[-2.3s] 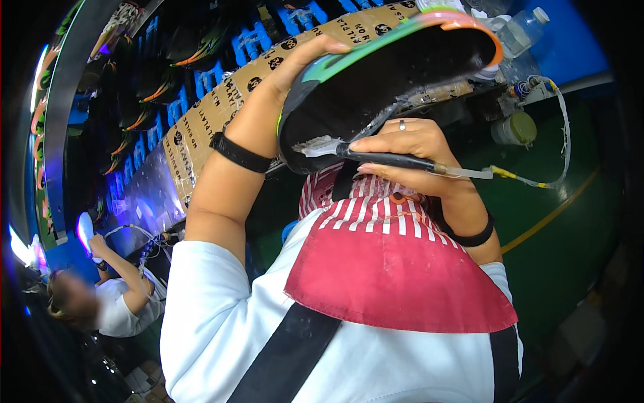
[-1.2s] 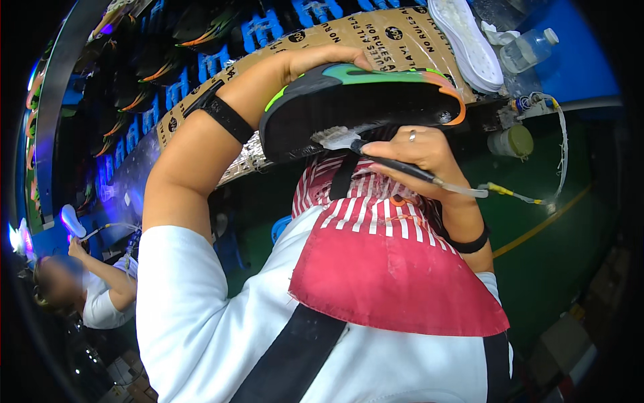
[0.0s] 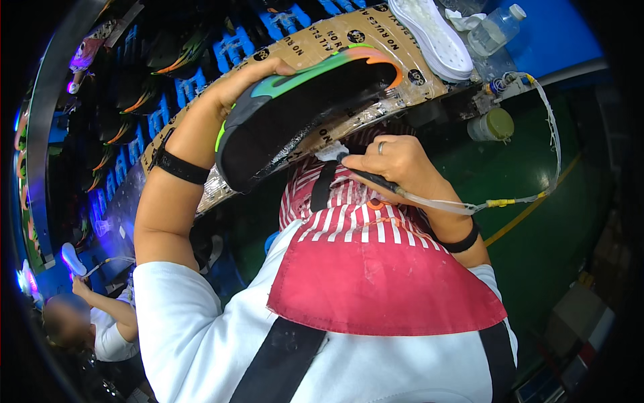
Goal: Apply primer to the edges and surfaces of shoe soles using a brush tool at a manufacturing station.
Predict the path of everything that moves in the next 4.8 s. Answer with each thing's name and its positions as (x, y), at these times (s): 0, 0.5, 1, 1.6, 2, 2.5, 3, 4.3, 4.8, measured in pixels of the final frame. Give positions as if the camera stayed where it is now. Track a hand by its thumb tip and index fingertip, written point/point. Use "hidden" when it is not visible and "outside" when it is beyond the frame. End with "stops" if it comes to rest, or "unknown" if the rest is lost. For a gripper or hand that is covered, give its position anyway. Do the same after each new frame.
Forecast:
black-handled primer brush with feed tube: (364, 172) (380, 155) (417, 90) (424, 105) (430, 111) (432, 118) (418, 120) (425, 108) (415, 105)
black sole with orange-green rim: (302, 113) (301, 113) (322, 127) (293, 93) outside hidden hidden hidden hidden
black sole with orange-green rim: hidden hidden hidden hidden hidden hidden hidden (297, 83) (340, 96)
left hand: (289, 65)/(298, 79) (279, 72)/(290, 86) (295, 95)/(325, 108) (243, 119)/(305, 100) unknown
right hand: (357, 174)/(352, 161) (364, 164)/(363, 144) (401, 98)/(403, 85) (416, 109)/(416, 93) (423, 112)/(422, 101) (423, 120)/(420, 108) (410, 121)/(407, 109) (432, 109)/(419, 96) (394, 107)/(404, 91)

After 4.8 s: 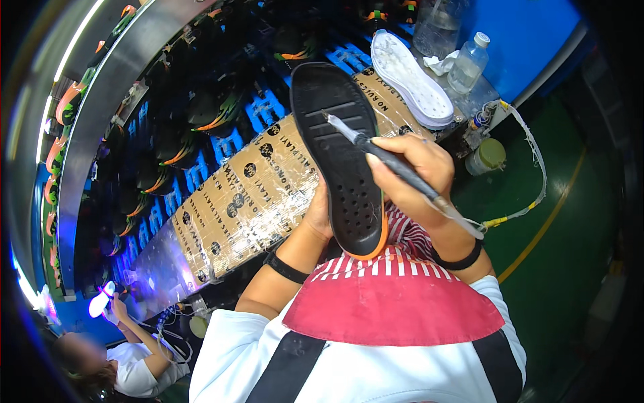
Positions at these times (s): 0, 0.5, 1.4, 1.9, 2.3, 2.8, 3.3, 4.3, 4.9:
black-handled primer brush with feed tube: (387, 158) (361, 198) (363, 209) (358, 215) (363, 228) (358, 215) (361, 230) (390, 161) (385, 116)
black sole with orange-green rim: (340, 159) (330, 143) (283, 135) (280, 120) (321, 128) (368, 140) (363, 163) (309, 164) (340, 165)
left hand: (314, 166)/(359, 155) (301, 171)/(351, 163) (261, 158)/(322, 134) (245, 144)/(312, 121) (282, 129)/(313, 120) (328, 131)/(344, 143) (343, 148)/(349, 164) (272, 160)/(320, 151) (298, 175)/(353, 167)
right hand: (372, 162)/(377, 149) (353, 197)/(355, 183) (353, 217)/(349, 199) (353, 229)/(346, 212) (358, 237)/(348, 218) (354, 227)/(345, 212) (356, 239)/(346, 225) (387, 167)/(382, 154) (370, 116)/(378, 109)

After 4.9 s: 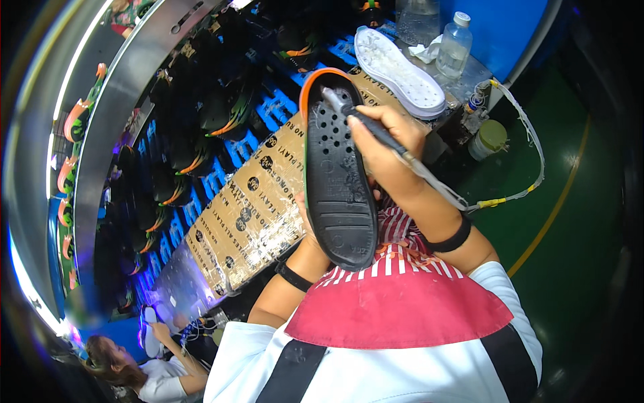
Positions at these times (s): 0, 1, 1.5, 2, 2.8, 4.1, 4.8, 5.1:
black-handled primer brush with feed tube: (367, 123) (352, 147) (329, 186) (342, 180) (338, 212) (348, 226) (345, 238) (350, 245)
black sole with orange-green rim: (337, 169) (334, 171) (327, 155) (313, 155) (298, 150) (276, 144) (341, 169) (339, 186)
left hand: (296, 186)/(350, 169) (299, 188)/(342, 165) (293, 185)/(333, 159) (283, 185)/(317, 161) (260, 180)/(316, 140) (224, 167)/(274, 129) (308, 141)/(322, 146) (320, 151)/(335, 159)
right hand: (352, 126)/(359, 116) (336, 150)/(337, 137) (328, 181)/(326, 169) (331, 190)/(331, 172) (331, 222)/(324, 205) (346, 244)/(336, 225) (345, 250)/(333, 235) (349, 254)/(339, 244)

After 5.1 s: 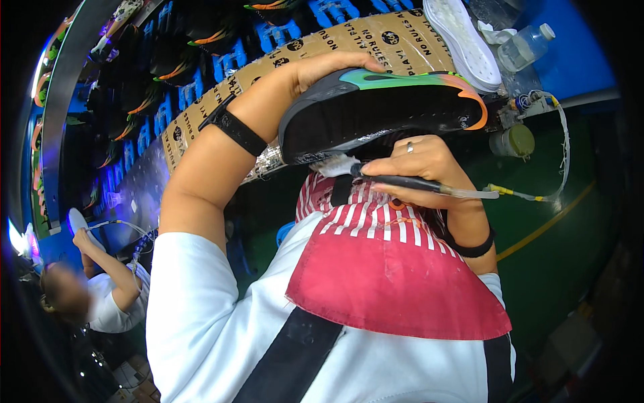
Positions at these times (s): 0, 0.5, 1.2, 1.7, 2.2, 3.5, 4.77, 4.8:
black-handled primer brush with feed tube: (382, 177) (376, 164) (402, 124) (398, 124) (444, 104) (451, 114) stops
black sole with orange-green rim: (380, 111) (356, 110) (352, 113) (339, 96) (328, 78) hidden hidden hidden
left hand: (378, 64)/(385, 82) (361, 67)/(369, 80) (334, 72)/(345, 86) (303, 70)/(342, 75) (268, 103)/(334, 95) unknown
right hand: (377, 187)/(370, 172) (371, 177)/(365, 163) (389, 130)/(386, 115) (395, 127)/(397, 105) (437, 109)/(437, 93) (446, 118)/(445, 105) (466, 114)/(454, 100) (466, 115)/(453, 99)

